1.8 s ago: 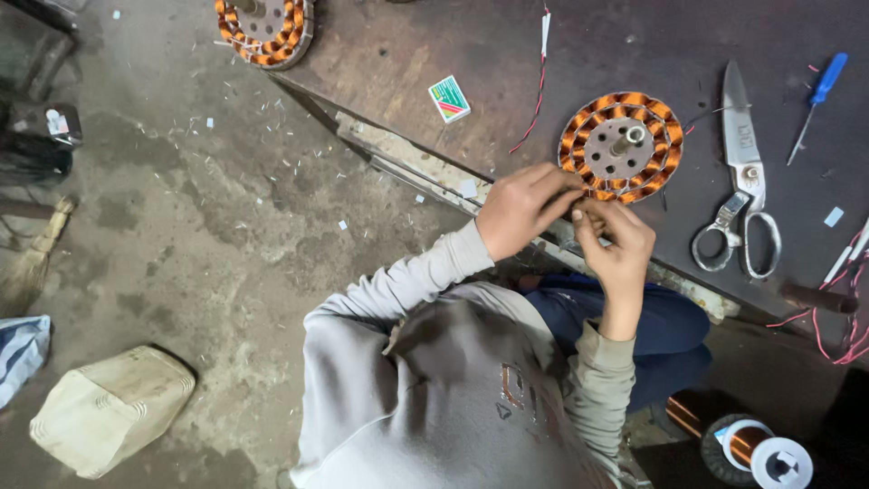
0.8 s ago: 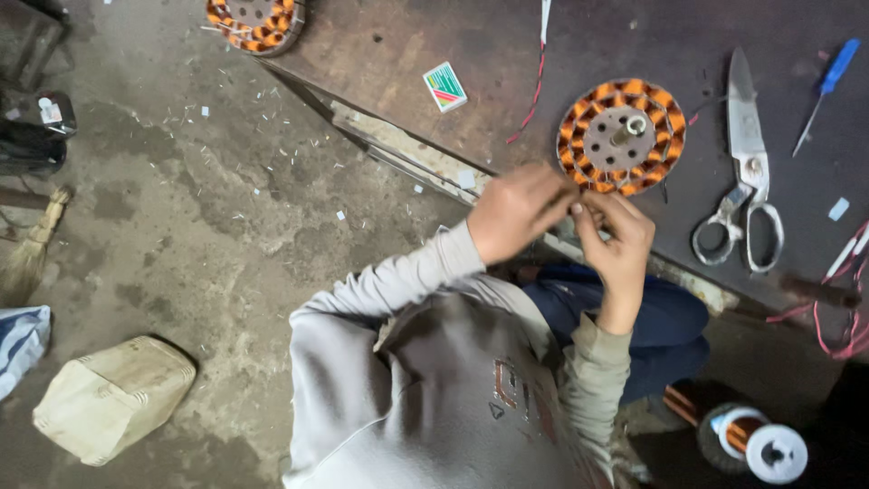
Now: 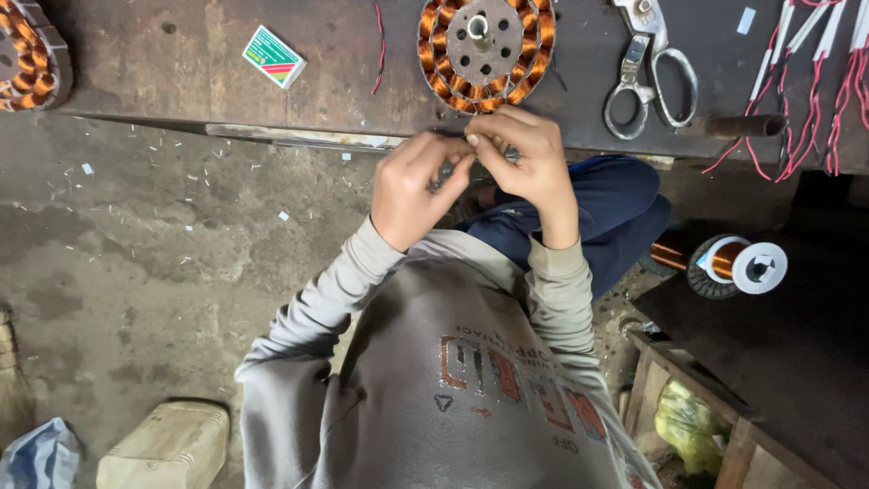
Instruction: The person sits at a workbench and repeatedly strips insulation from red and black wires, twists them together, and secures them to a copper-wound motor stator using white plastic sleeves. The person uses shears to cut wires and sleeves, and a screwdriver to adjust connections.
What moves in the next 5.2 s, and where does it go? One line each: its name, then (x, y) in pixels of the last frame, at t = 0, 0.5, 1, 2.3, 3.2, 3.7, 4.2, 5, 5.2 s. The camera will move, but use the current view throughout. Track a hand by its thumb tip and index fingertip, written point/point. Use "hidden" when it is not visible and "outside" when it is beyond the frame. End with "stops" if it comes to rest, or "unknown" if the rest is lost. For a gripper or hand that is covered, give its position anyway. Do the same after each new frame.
large metal shears: (646, 38) (646, 38) (646, 38) (587, 201) (505, 220) (624, 119) (623, 58) stops
red wire with white sleeve: hidden hidden hidden (473, 122) (478, 122) (473, 132) (468, 145) (496, 137) (504, 144)
left hand: (465, 164)/(460, 151) (463, 152)/(460, 142) (458, 138)/(458, 120) (453, 144)/(451, 134) (446, 148)/(449, 137) (462, 126)/(455, 106) (447, 123)/(435, 114) (460, 110)/(462, 88) (474, 110)/(474, 87)
right hand: (476, 139)/(475, 128) (479, 138)/(475, 124) (478, 134)/(477, 123) (540, 251)/(555, 250) (493, 269)/(529, 270) (588, 172)/(595, 201) (495, 149)/(522, 144) (495, 154)/(503, 153) (507, 155)/(515, 152)

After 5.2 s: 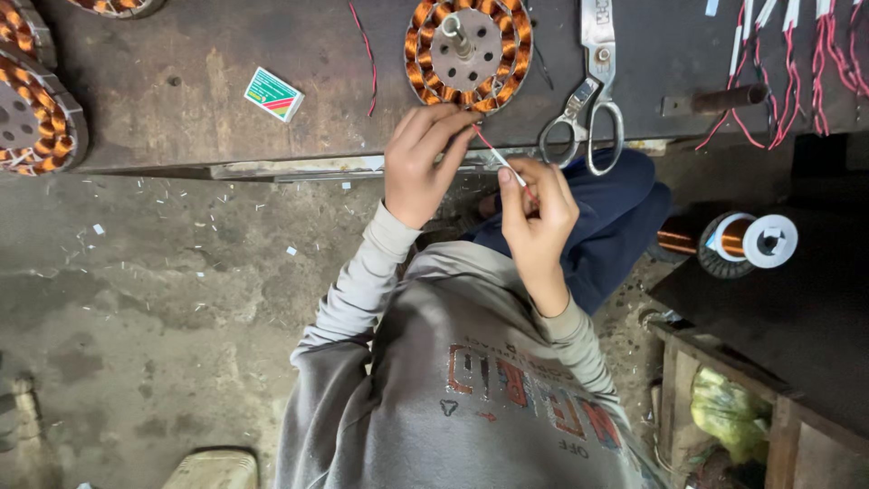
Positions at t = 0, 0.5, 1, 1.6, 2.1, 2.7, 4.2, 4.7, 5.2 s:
copper-wound motor stator: (468, 50) (468, 50) (468, 50) (483, 60) (492, 51) (509, 22) (475, 22) (477, 20) (475, 33)
red wire with white sleeve: (502, 162) (511, 151) (523, 150) (503, 143) (497, 132) (548, 164) (468, 157) (459, 151) (454, 156)
left hand: (470, 134)/(468, 114) (473, 140)/(480, 125) (475, 138)/(478, 121) (476, 137)/(485, 112) (477, 127)/(468, 79) (498, 94)/(494, 80) (470, 82)/(474, 70) (465, 79)/(472, 66) (466, 84)/(463, 72)
right hand: (507, 171)/(514, 167) (510, 152)/(518, 149) (509, 155)/(528, 146) (514, 147)/(530, 166) (508, 136)/(520, 142) (579, 225)/(571, 209) (484, 115)/(493, 122) (486, 118)/(491, 126) (480, 108)/(491, 108)

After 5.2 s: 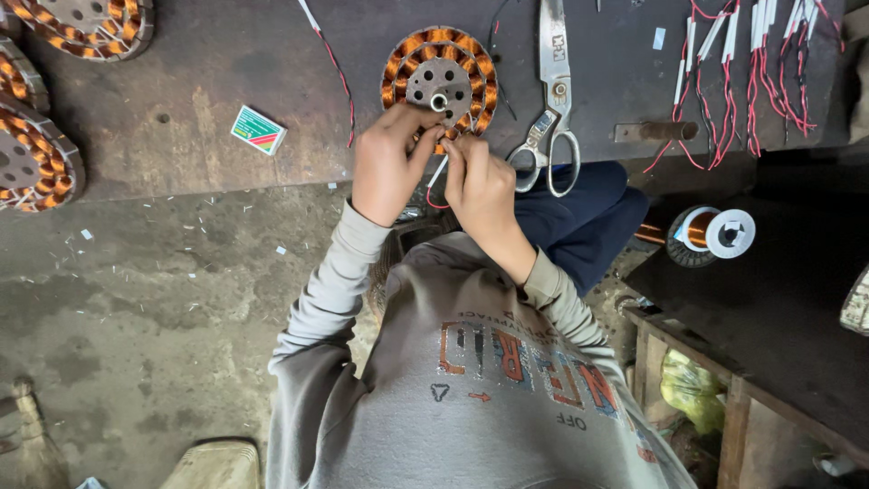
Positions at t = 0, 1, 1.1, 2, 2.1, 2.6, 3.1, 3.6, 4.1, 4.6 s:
red wire with white sleeve: (430, 190) (426, 125) (443, 120) (492, 100) (497, 101) (507, 104) (496, 111) (500, 111) (508, 111) (516, 110)
left hand: (435, 129)/(432, 118) (414, 123)/(405, 109) (413, 136)/(404, 115) (427, 147)/(425, 151) (428, 145)/(426, 150) (430, 136)/(424, 153) (432, 145)/(431, 137) (427, 136)/(418, 148) (440, 132)/(431, 140) (444, 126)/(418, 137)
right hand: (451, 146)/(460, 146) (447, 114)/(462, 100) (450, 111)/(466, 109) (524, 82)/(511, 84) (529, 84)/(517, 82) (531, 83)/(518, 82) (543, 80)/(529, 76) (546, 78)/(531, 78) (554, 81)/(538, 77) (557, 83)/(541, 78)

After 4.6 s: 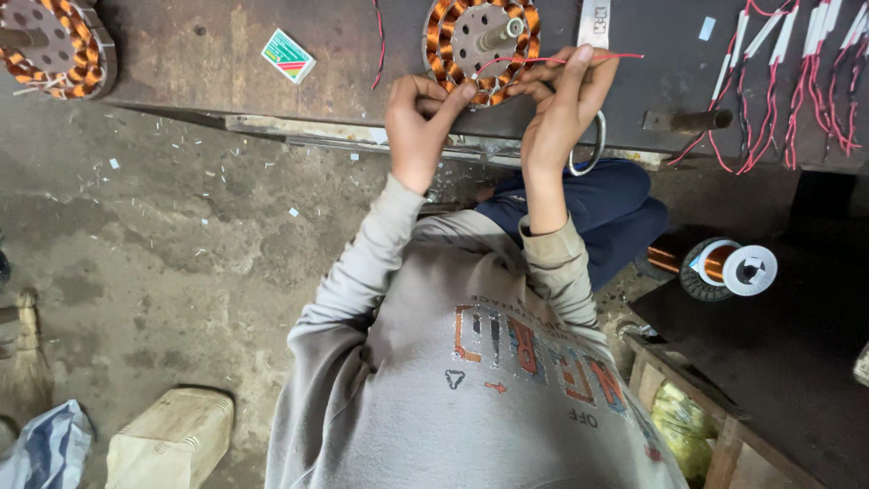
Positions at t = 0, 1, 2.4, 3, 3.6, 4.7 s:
copper-wound motor stator: (482, 45) (475, 21) (473, 37) stops
red wire with white sleeve: (536, 60) (526, 21) (499, 13) stops
red wire with white sleeve: (382, 41) (382, 41) outside (390, 54) (362, 11) (340, 35)
black wire with white sleeve: (382, 45) (382, 45) outside (405, 32) (578, 42) (494, 114)
left hand: (467, 90)/(440, 98) (439, 60)/(426, 55) outside (385, 54)/(396, 49) (350, 11)/(363, 8) (482, 113)/(487, 110)
right hand: (588, 57)/(573, 52) outside/(582, 6) (595, 95)/(600, 97) (443, 36)/(443, 24) (683, 56)/(677, 53) (500, 133)/(497, 133)

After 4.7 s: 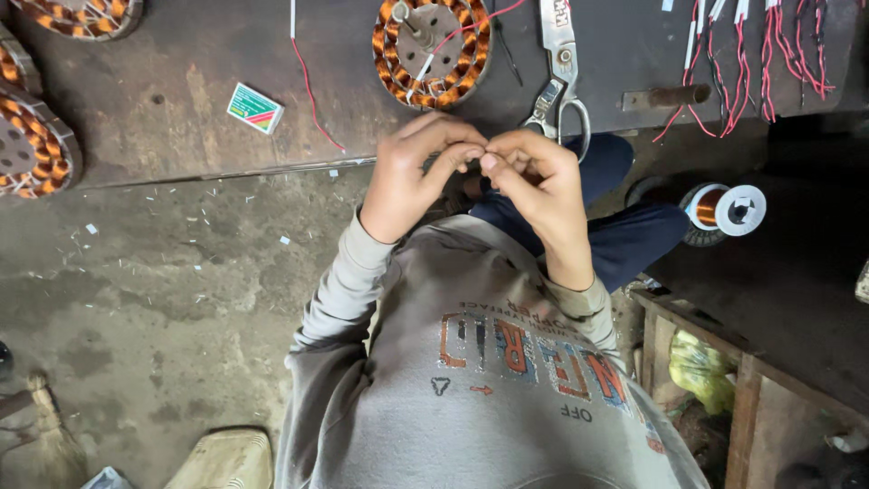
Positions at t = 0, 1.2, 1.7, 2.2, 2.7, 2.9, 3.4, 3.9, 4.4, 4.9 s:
black wire with white sleeve: (485, 153) (514, 288) (499, 264) (484, 164) (488, 145) (483, 133) (470, 118) (461, 110) (480, 139) (465, 160)
left hand: (470, 147)/(474, 143) (483, 283)/(478, 274) (481, 271)/(477, 266) (444, 115)/(440, 107) (461, 106)/(432, 47) (451, 105)/(445, 73) (453, 122)/(451, 110) (449, 118)/(443, 110) (442, 127)/(455, 115) (434, 147)/(433, 122)
right hand: (489, 160)/(486, 159) (499, 267)/(493, 268) (496, 269)/(503, 263) (492, 172)/(492, 166) (495, 154)/(496, 150) (491, 144)/(494, 141) (478, 120)/(482, 122) (462, 117)/(467, 121) (461, 118)/(467, 118) (439, 150)/(444, 145)

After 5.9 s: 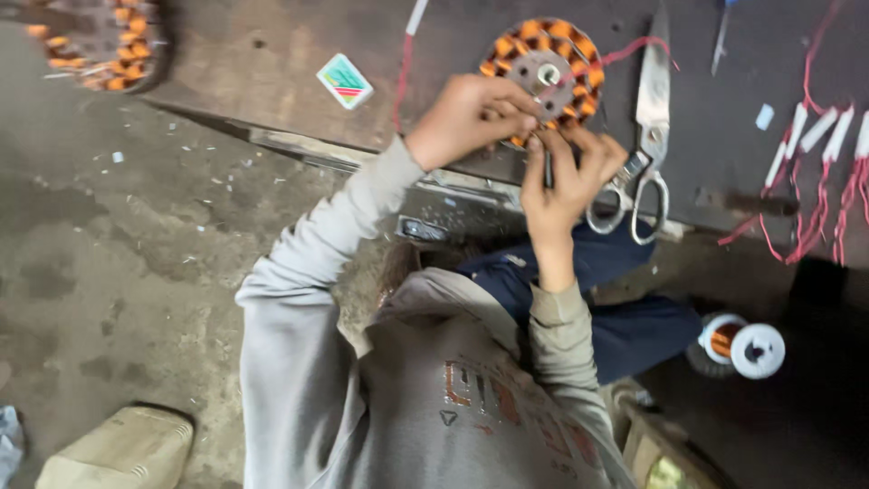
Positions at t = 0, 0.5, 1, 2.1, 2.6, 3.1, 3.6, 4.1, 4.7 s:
black wire with white sleeve: (547, 166) (558, 164) (560, 161) (546, 134) (543, 140) (544, 133) (551, 133) (562, 160) (566, 157)
left hand: (523, 126)/(530, 116) (533, 123)/(528, 109) (533, 139)/(533, 128) (534, 141)/(533, 129) (529, 150)/(532, 137) (539, 123)/(538, 110) (560, 115)/(560, 105) (540, 143)/(541, 134) (542, 137)/(544, 127)
right hand: (537, 143)/(543, 135) (543, 140)/(552, 132) (546, 135)/(554, 128) (551, 132)/(562, 123) (548, 134)/(556, 124) (544, 139)/(554, 126) (543, 141)/(555, 129) (551, 137)/(562, 128) (554, 135)/(565, 126)

